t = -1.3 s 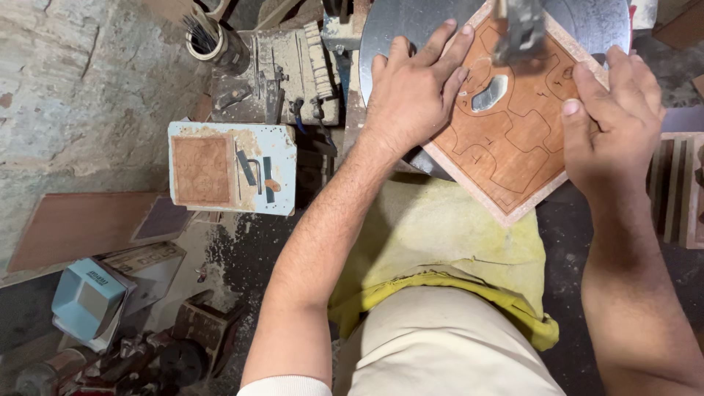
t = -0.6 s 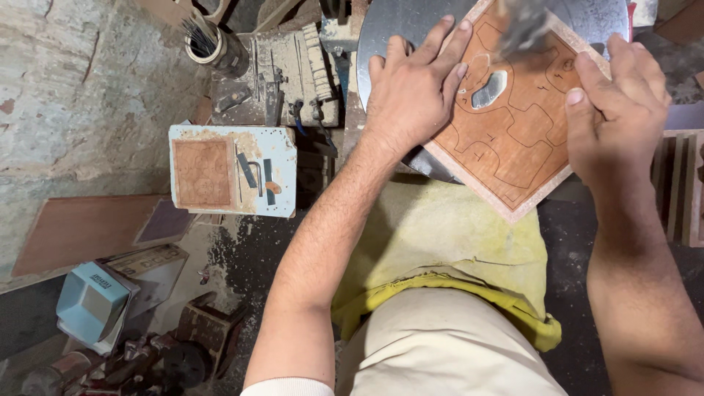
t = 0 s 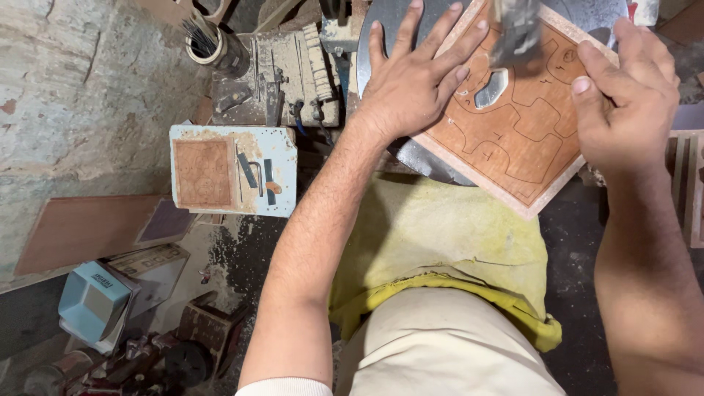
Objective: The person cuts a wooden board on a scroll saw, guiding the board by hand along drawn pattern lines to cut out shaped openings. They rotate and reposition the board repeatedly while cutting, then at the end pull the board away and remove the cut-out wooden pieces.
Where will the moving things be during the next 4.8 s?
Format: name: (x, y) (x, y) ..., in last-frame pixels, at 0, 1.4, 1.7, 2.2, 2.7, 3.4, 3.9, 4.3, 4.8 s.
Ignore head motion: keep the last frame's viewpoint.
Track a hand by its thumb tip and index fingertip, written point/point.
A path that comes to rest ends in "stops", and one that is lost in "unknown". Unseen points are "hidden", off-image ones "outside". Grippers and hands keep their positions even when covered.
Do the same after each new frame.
square wooden board with drawn pattern: (521, 97) (543, 58) (544, 53) (545, 49) (544, 42) (540, 36) (531, 32) stops
left hand: (463, 70)/(482, 31) (464, 74)/(463, 21) (467, 71)/(464, 18) (467, 71)/(462, 18) (467, 61)/(463, 10) (469, 56)/(465, 2) (473, 66)/(483, 21) (475, 66)/(482, 19) (476, 61)/(479, 17)
right hand: (591, 95)/(591, 62) (525, 175)/(594, 92) (528, 165)/(593, 73) (537, 161)/(601, 65) (537, 154)/(600, 58) (552, 145)/(607, 41) (578, 121)/(612, 22) (578, 102)/(584, 6) (581, 93)/(576, 9)

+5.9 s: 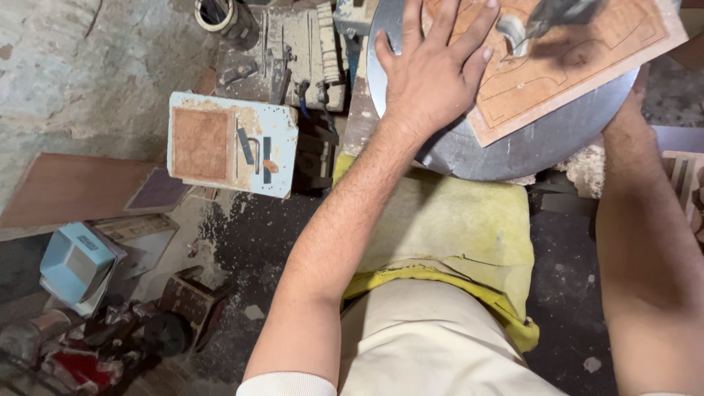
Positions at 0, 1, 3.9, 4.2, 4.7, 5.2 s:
square wooden board with drawn pattern: (548, 30) (541, 26) (523, 49) (541, 33) (554, 34) (546, 42)
left hand: (484, 54)/(492, 8) (484, 48)/outside (486, 91)/(479, 54) (534, 53)/(526, 31) (530, 45)/(519, 44) (517, 65)/(513, 41)
right hand: (585, 51)/(606, 26) (506, 141)/(515, 50) (536, 105)/(603, 31) (561, 6)/outside (539, 2)/outside outside

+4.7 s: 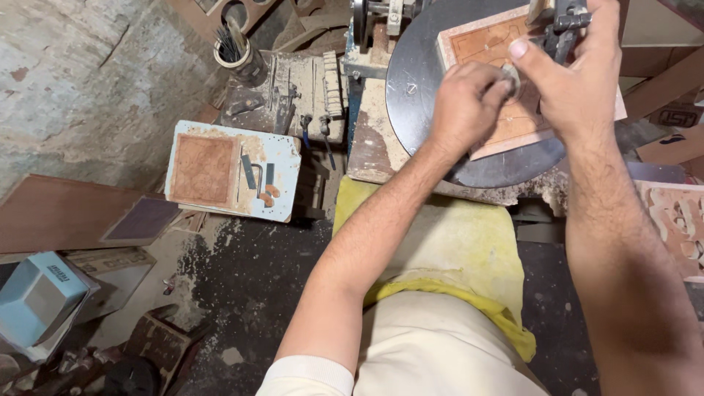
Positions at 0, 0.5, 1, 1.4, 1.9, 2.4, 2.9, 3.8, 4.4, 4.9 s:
square wooden board with drawn pattern: (528, 77) (524, 82) (523, 79) (535, 79) (554, 103) (479, 125) (471, 116) stops
left hand: (510, 84)/(501, 84) (501, 99)/(497, 81) (469, 146)/(450, 112) (468, 141)/(454, 108) (486, 162)/(481, 139) (412, 134)/(424, 110) (407, 117)/(420, 101) stops
right hand: (521, 48)/(564, 8) (658, 72)/(615, 42) (606, 89)/(603, 92) (612, 100)/(603, 110) (577, 188)/(577, 160) (661, 108)/(577, 109) (547, 79)/(516, 68) (543, 95)/(522, 74) (539, 97)/(517, 77) (540, 96)/(523, 78)

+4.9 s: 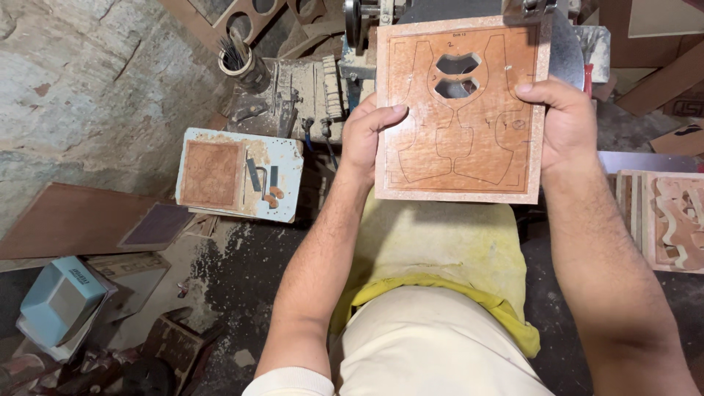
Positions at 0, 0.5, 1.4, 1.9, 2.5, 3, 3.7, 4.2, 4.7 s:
square wooden board with drawn pattern: (461, 110) (448, 111) (442, 123) (444, 122) (444, 122) (446, 122) (439, 114) stops
left hand: (398, 109)/(408, 96) (396, 108)/(379, 81) (436, 100)/(415, 65) (500, 74)/(488, 35) (512, 67)/(512, 41) (489, 172)/(473, 113) (437, 168)/(464, 132) (432, 167)/(463, 131) (440, 191)/(449, 119)
right hand: (530, 88)/(513, 72) (518, 83)/(513, 72) (575, 4)/outside (552, 21)/(569, 16) (519, 81)/(528, 68) unknown

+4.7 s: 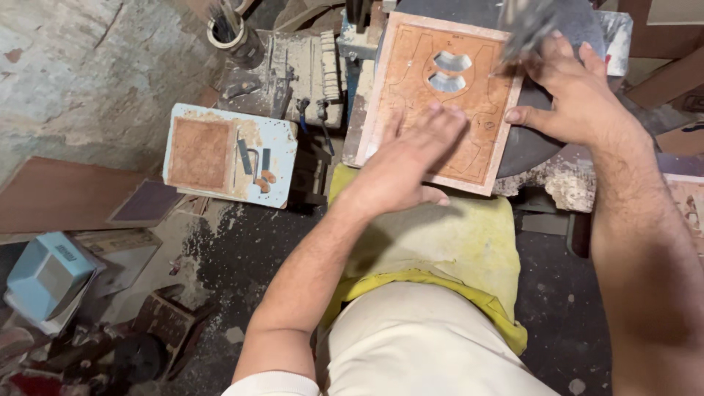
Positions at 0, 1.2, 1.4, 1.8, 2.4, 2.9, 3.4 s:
square wooden board with drawn pattern: (440, 102) (445, 100) (446, 99) (448, 97) (450, 91) (452, 87) (451, 82)
left hand: (439, 187)/(453, 111) (394, 122)/(364, 90) (394, 122)/(365, 90) (395, 115)/(365, 83) (396, 107)/(366, 75) (396, 100)/(367, 69) (393, 85)/(368, 52)

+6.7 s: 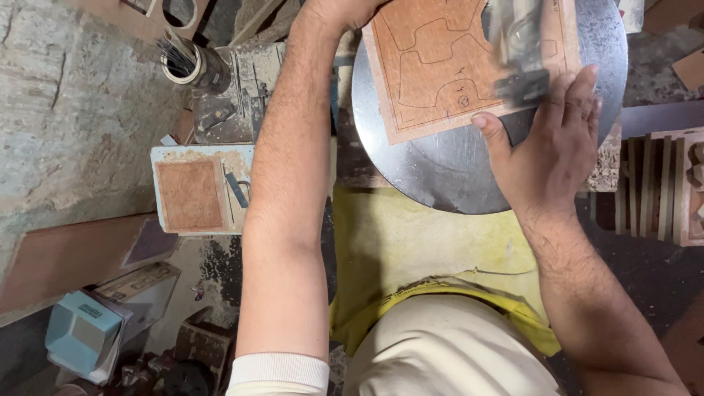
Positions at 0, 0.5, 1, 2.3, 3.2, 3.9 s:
square wooden board with drawn pattern: (471, 44) (467, 46) (453, 51) (424, 102) (439, 107) (452, 127)
right hand: (479, 125)/(557, 79) (477, 119)/(563, 70) (482, 112)/(553, 60) (508, 90)/(493, 54) (506, 77)/(506, 49) (509, 63)/(509, 51)

